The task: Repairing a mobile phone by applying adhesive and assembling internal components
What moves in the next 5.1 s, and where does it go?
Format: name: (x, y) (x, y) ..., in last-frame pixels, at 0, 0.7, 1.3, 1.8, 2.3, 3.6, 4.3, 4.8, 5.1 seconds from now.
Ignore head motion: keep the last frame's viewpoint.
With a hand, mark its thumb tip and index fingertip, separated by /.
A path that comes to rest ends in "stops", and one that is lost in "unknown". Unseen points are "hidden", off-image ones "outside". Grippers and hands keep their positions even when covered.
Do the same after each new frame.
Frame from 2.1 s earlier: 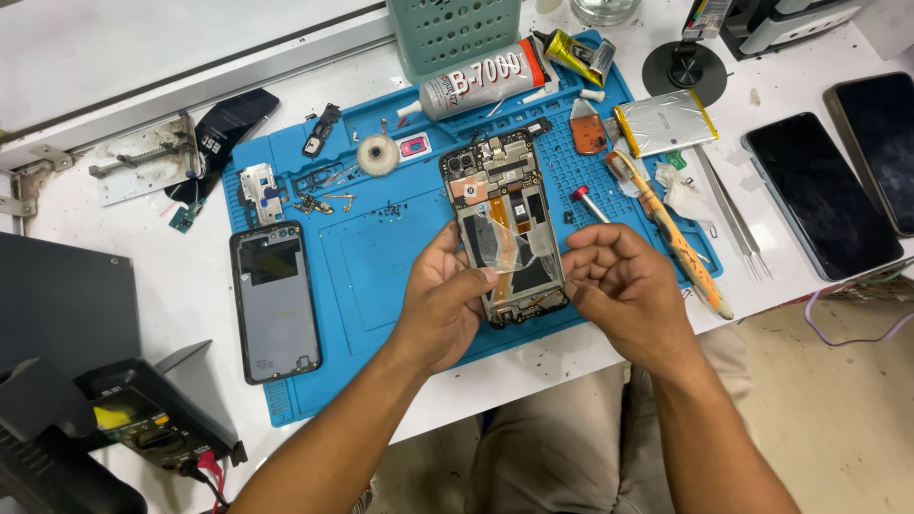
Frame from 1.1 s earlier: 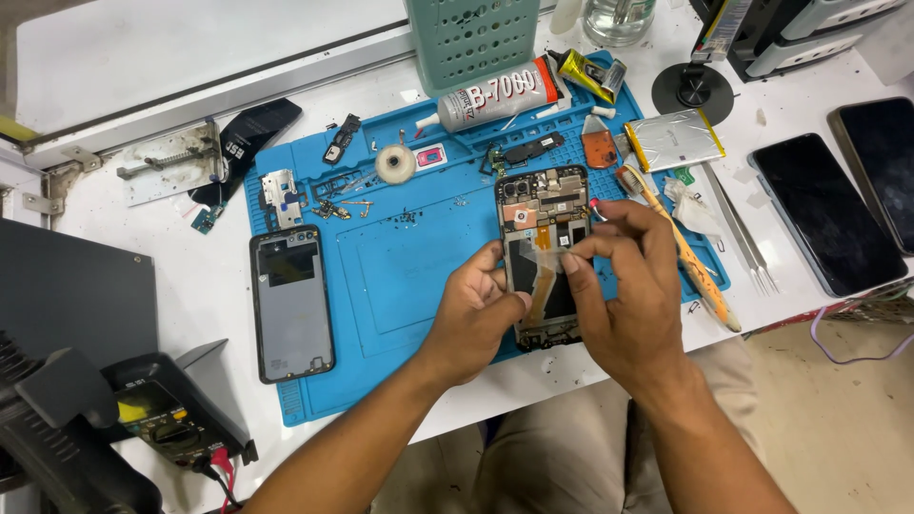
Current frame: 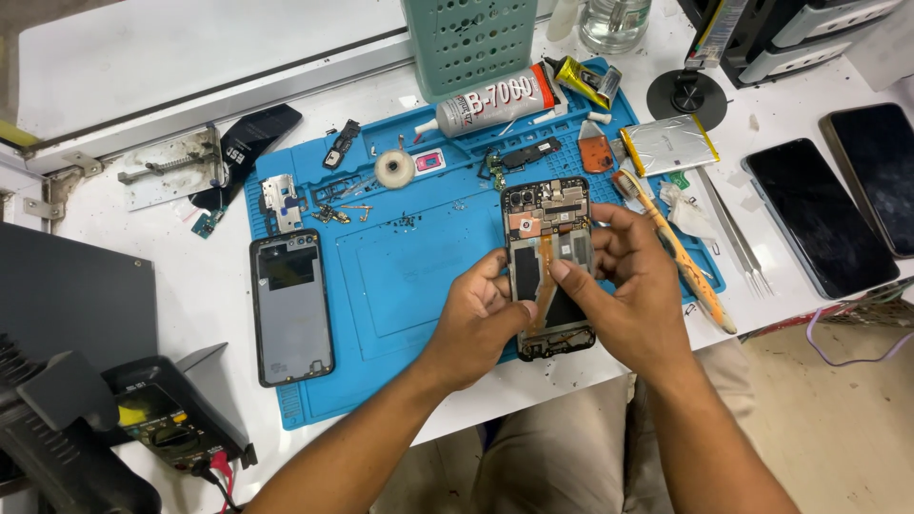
opened phone with exposed internals: (550, 267) (555, 273) (556, 275) (554, 275) (554, 280) (555, 279) (539, 261) (533, 258) (525, 271)
left hand: (540, 301)/(554, 256) (536, 309)/(562, 259) (536, 310)/(562, 257) (538, 305)/(561, 254) (537, 313)/(561, 266) (540, 319)/(560, 271) (532, 295)/(538, 247) (476, 262)/(520, 243) (497, 261)/(522, 242)
right hand: (557, 264)/(590, 208) (573, 252)/(583, 231) (590, 253)/(584, 249) (598, 252)/(598, 265) (597, 257)/(590, 276) (593, 261)/(605, 230) (581, 279)/(594, 209) (573, 299)/(579, 233) (559, 312)/(560, 240)

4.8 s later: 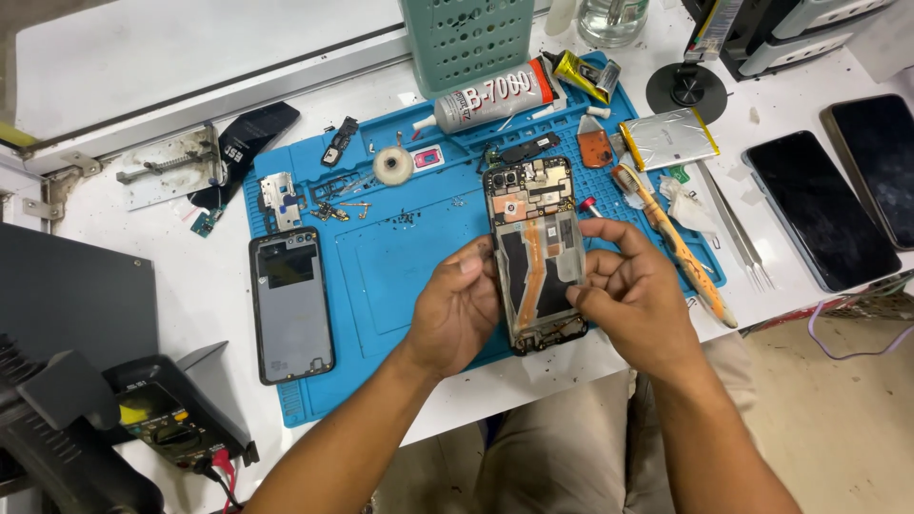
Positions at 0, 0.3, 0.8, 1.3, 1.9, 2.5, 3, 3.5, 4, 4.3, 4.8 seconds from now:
opened phone with exposed internals: (536, 254) (527, 267) (502, 248) (490, 246) (511, 263) (508, 273) (492, 273) (490, 268) (499, 267) (504, 263) (504, 257)
silver phone battery with yellow edges: (668, 138) (668, 138) (668, 138) (668, 138) (668, 138) (712, 142) (767, 146) (650, 253) (638, 253) (627, 259) (612, 249)
left hand: (478, 258)/(522, 239) (499, 257)/(524, 238) (487, 245)/(517, 233) (471, 238)/(507, 231) (484, 247)/(518, 236) (474, 255)/(508, 254) (461, 255)/(498, 246) (456, 251)/(486, 238) (469, 251)/(505, 243) (476, 247)/(506, 245) (476, 245)/(509, 239)
right hand: (576, 294)/(581, 229) (562, 308)/(562, 236) (558, 290)/(564, 229) (574, 288)/(585, 224) (689, 170)/(655, 119) (682, 147)/(640, 132) (745, 142)/(771, 111) (615, 243)/(651, 229) (606, 249)/(638, 227) (600, 257)/(637, 229) (620, 265)/(642, 202)

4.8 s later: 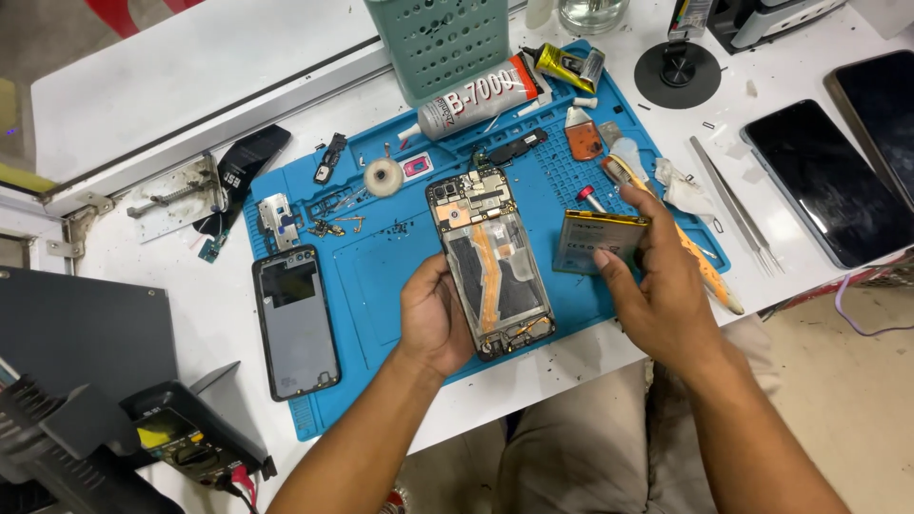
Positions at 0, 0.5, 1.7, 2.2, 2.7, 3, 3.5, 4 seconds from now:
opened phone with exposed internals: (490, 261) (491, 266) (498, 262) (514, 267) (511, 265) stops
silver phone battery with yellow edges: (598, 244) (591, 246) (578, 272) (528, 287) (524, 286) stops
left hand: (461, 251)/(493, 242) (466, 251)/(496, 244) (470, 255)/(502, 236) (479, 260)/(513, 228) (480, 258)/(510, 232) (481, 255)/(511, 227) (483, 258)/(511, 230) (485, 263)/(508, 227)
right hand: (611, 259)/(627, 193) (631, 232)/(623, 210) (612, 263)/(622, 205) (558, 270)/(555, 217) (552, 267)/(552, 220) (552, 268)/(547, 222) (547, 275)/(547, 223) (540, 278)/(543, 219)

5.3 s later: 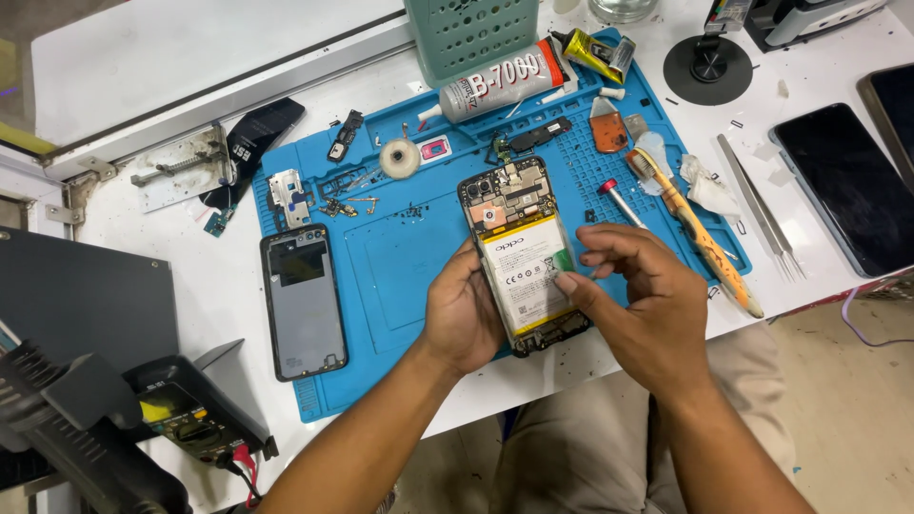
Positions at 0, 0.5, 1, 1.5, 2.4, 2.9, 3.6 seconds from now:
opened phone with exposed internals: (524, 256) (528, 256) (550, 272) (572, 248) (589, 243) (580, 252) (572, 271)
silver phone battery with yellow edges: (531, 273) (536, 275) (560, 290) (574, 266) (590, 260) (580, 270) (574, 292)
left hand: (494, 250)/(521, 220) (499, 251)/(524, 222) (506, 259)/(525, 227) (549, 283)/(556, 251) (562, 296)/(566, 256) (558, 306)/(559, 276) (527, 272)/(531, 297)
right hand: (561, 276)/(587, 240) (569, 264)/(556, 249) (580, 270)/(566, 271) (595, 256)/(597, 256) (612, 252)/(612, 247) (601, 268)/(604, 259) (599, 290)/(606, 283)

